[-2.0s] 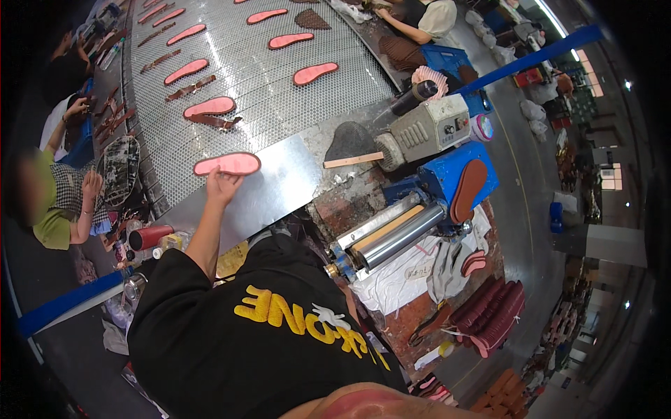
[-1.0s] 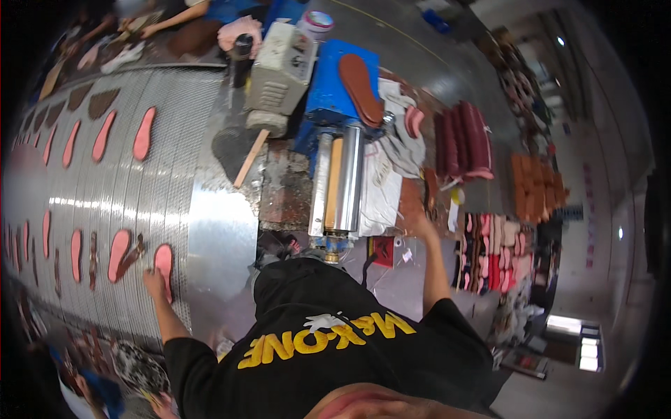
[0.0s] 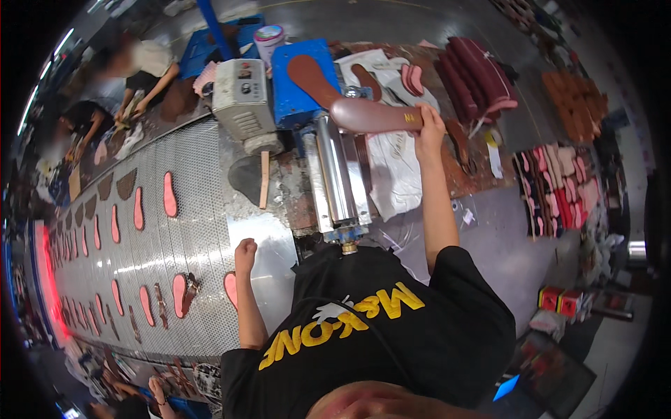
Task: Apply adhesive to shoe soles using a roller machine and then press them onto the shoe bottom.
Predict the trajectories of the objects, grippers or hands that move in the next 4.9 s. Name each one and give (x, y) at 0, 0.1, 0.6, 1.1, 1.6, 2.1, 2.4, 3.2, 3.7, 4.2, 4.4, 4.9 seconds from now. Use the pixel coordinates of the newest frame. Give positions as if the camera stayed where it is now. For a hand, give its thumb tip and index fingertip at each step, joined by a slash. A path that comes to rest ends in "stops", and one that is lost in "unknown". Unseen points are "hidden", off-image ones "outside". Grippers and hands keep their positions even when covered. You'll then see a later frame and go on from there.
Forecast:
brown insole with pink underside: (377, 116) (391, 135) (336, 174) (277, 192) (240, 259) (183, 196) stops
brown insole with pink underside: (312, 80) (312, 80) (312, 80) (312, 80) (312, 80) (312, 80) (312, 80) (312, 80) (308, 79) (300, 85) (300, 89) (358, 99)
left hand: (254, 245)/(253, 241) (259, 233)/(258, 228) (310, 199)/(305, 163) (268, 232)/(263, 211) (234, 272)/(244, 265) (206, 238)/(215, 236) (277, 257)/(280, 257) (299, 267)/(299, 272) (290, 274)/(291, 274) (291, 279)/(290, 281) (292, 273)/(293, 278) (295, 272)/(297, 277)
right hand: (423, 108)/(417, 104) (433, 123)/(427, 120) (388, 169)/(377, 176) (387, 242)/(386, 245) (379, 233)/(383, 237) (388, 246)/(388, 249) (392, 210)/(390, 215) (400, 147)/(399, 149) (328, 94)/(336, 74) (327, 107)/(333, 94) (322, 113)/(328, 90) (400, 109)/(398, 99)

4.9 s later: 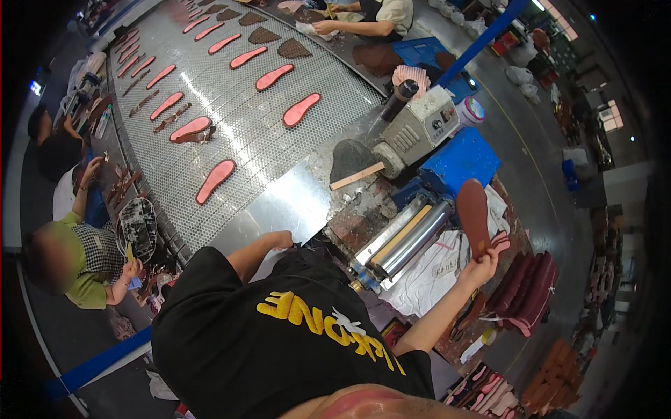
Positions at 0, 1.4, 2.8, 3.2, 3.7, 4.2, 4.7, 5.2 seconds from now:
brown insole with pink underside: (474, 217) (324, 156) (323, 117) stops
brown insole with pink underside: hidden hidden hidden hidden (481, 305) (476, 283) (430, 241) (352, 192)
left hand: (287, 245)/(283, 249) (302, 174)/(309, 169) (305, 156)/(302, 159) (292, 215)/(289, 217) (287, 277)/(290, 277) (318, 215)/(318, 213) (384, 234)/(406, 208) (341, 214)/(350, 193)
right hand: (482, 252)/(488, 246) (372, 308)/(368, 310) (375, 316)/(371, 317) (449, 305)/(452, 305) (464, 313)/(467, 321) (455, 299)/(470, 286) (424, 273)/(438, 260) (386, 314)/(385, 311)

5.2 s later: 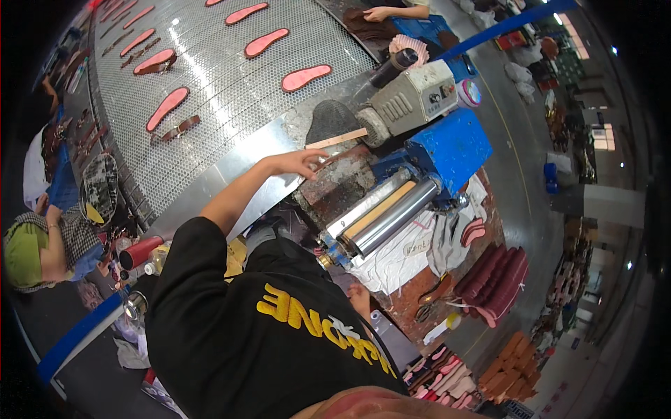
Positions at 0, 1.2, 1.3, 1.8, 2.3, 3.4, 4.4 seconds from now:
brown insole with pink underside: (333, 158) (186, 149) (186, 143) (189, 132) stops
brown insole with pink underside: hidden hidden hidden hidden hidden (403, 231) (238, 177)
thick stack of brown insoles: (387, 222) (387, 222) (387, 222) (387, 222) (398, 232) (400, 260) (400, 260)
left hand: (316, 181)/(329, 158) (192, 155)/(197, 154) (191, 154)/(194, 154) (238, 184)/(239, 184) (241, 220)/(243, 219) (365, 213)/(396, 195) (234, 173)/(237, 170)
right hand: (352, 290)/(351, 286) (337, 297)/(338, 292) (335, 293)/(336, 290) (365, 261)/(371, 259) (392, 242)/(396, 240) (399, 257)/(419, 245) (342, 282)/(341, 279)

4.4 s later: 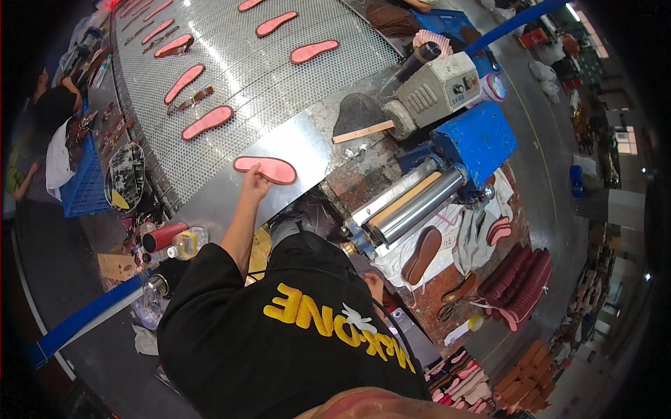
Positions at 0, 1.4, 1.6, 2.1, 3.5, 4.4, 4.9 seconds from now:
brown insole with pink underside: (265, 169) (225, 156) (227, 152) (211, 147) stops
small stack of brown and pink insoles: (499, 230) (499, 230) (499, 230) (499, 230) (516, 198) (485, 144) (485, 144)
left hand: (261, 164)/(264, 162) (228, 159)/(224, 153) (225, 158)/(220, 149) (272, 216)/(259, 202) (286, 231)/(285, 228) (291, 234)/(290, 234) (280, 242)/(278, 244)
right hand: (365, 277)/(364, 274) (378, 271)/(375, 272) (379, 266)/(378, 265) (433, 248)/(435, 241) (533, 214)/(528, 208) (489, 195)/(497, 196) (480, 204)/(488, 203)

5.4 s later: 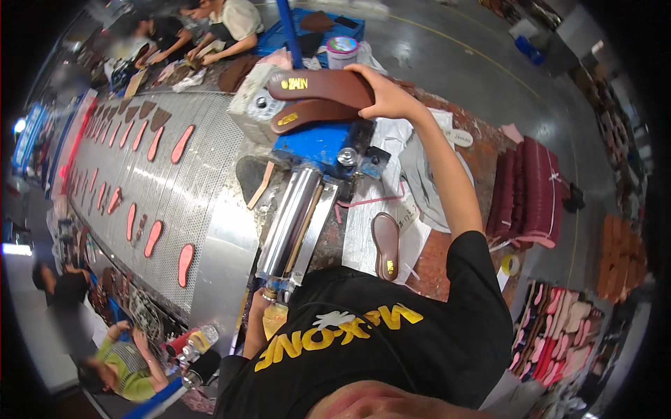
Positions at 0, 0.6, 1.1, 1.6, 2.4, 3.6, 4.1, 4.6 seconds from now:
small stack of brown insoles: (320, 87) (327, 109) stops
brown insole with pink underside: hidden (307, 209) (284, 261) (345, 251) (252, 227) (270, 234) (199, 232) (207, 203)
left hand: (271, 293)/(272, 292) (217, 270)/(226, 267) (293, 273)/(299, 267) (251, 251)/(256, 226) (241, 222)/(246, 199) (260, 244)/(265, 224) (181, 240)/(194, 238) (188, 214)/(196, 210)
right hand: (365, 110)/(350, 69) (347, 191)/(297, 170) (322, 304)/(333, 259) (381, 266)/(380, 251) (354, 309)/(354, 302) (348, 327)/(347, 323) (346, 321)/(344, 317) (341, 322)/(341, 321)

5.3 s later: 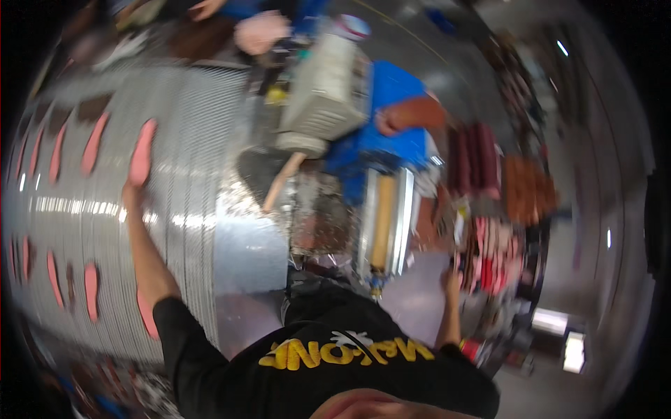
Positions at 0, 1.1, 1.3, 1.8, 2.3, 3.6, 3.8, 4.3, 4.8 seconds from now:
brown insole with pink underside: hidden (445, 159) (444, 215) (396, 222) (268, 202) (192, 152) stops
left hand: (150, 173)/(150, 172) (266, 239)/(267, 237) (312, 221)/(309, 211) (363, 233)/(378, 201) (260, 229)/(261, 211) (241, 221)/(244, 223) (270, 243)/(269, 245) (282, 256)/(277, 255) (283, 258)/(277, 258)
right hand: (442, 278)/(441, 278) (469, 183)/(475, 176) (464, 216)/(465, 211) (414, 235)/(404, 231) (371, 285)/(369, 287) (368, 285)/(365, 285) (363, 276)/(361, 279) (357, 271)/(357, 275) (358, 272)/(360, 276)

